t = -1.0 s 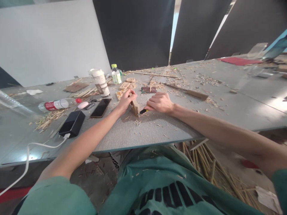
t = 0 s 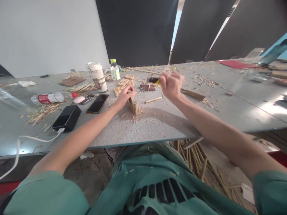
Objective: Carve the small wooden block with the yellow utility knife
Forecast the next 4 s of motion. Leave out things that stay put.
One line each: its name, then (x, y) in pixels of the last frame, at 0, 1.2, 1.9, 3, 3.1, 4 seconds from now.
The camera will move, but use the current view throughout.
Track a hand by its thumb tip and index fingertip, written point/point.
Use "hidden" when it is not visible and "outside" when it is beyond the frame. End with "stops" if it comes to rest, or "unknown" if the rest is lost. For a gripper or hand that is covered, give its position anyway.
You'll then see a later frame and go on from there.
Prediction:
yellow and black utility knife: (158, 81) (156, 92) (161, 83) (148, 104) (147, 104) (145, 106)
right hand: (159, 76)/(158, 86) (156, 85)/(159, 94) (161, 81)/(158, 93) (146, 107)/(144, 108) (145, 107)/(143, 107) (141, 98)/(148, 107)

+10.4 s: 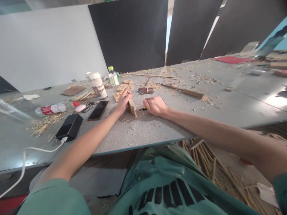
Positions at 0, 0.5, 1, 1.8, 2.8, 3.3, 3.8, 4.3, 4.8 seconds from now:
right hand: (143, 101)/(147, 108) (143, 100)/(148, 108) (143, 99)/(147, 108) (142, 99)/(150, 107) (140, 105)/(148, 111) (142, 100)/(149, 108) (140, 104)/(150, 111) (142, 108)/(150, 107) (146, 114)/(147, 107)

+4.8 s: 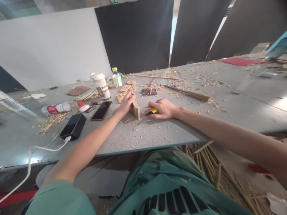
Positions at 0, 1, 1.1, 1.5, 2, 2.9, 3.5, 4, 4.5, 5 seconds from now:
yellow and black utility knife: (153, 111) (150, 108) (150, 109) (149, 109) (147, 110) (147, 114) (148, 112) (147, 113) (147, 113) (148, 111)

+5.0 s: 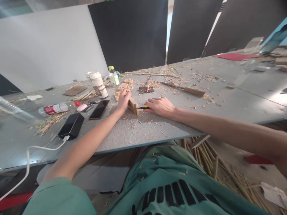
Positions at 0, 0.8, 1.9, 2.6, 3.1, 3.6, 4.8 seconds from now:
yellow and black utility knife: (145, 107) (145, 108) (145, 112) (146, 109) (145, 110) (144, 113) (151, 104)
left hand: (131, 91)/(130, 95) (132, 90)/(130, 96) (134, 93)/(133, 96) (136, 93)/(135, 96) (137, 93)/(136, 96) (135, 93)/(134, 95) (133, 95)/(133, 95)

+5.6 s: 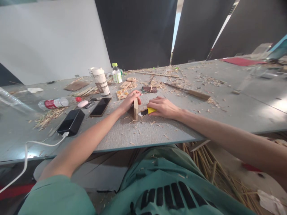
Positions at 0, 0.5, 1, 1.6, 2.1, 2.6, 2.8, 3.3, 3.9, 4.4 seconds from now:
yellow and black utility knife: (150, 111) (146, 113) (146, 113) (147, 110) (146, 115) (155, 96) (155, 104) (147, 111) (147, 113) (156, 102)
right hand: (148, 116)/(149, 111) (146, 114)/(147, 111) (146, 115)/(146, 111) (148, 108)/(149, 106) (146, 116)/(146, 112) (152, 102)/(152, 101) (152, 106)/(153, 103) (147, 113)/(146, 110) (148, 114)/(147, 111) (153, 104)/(153, 101)

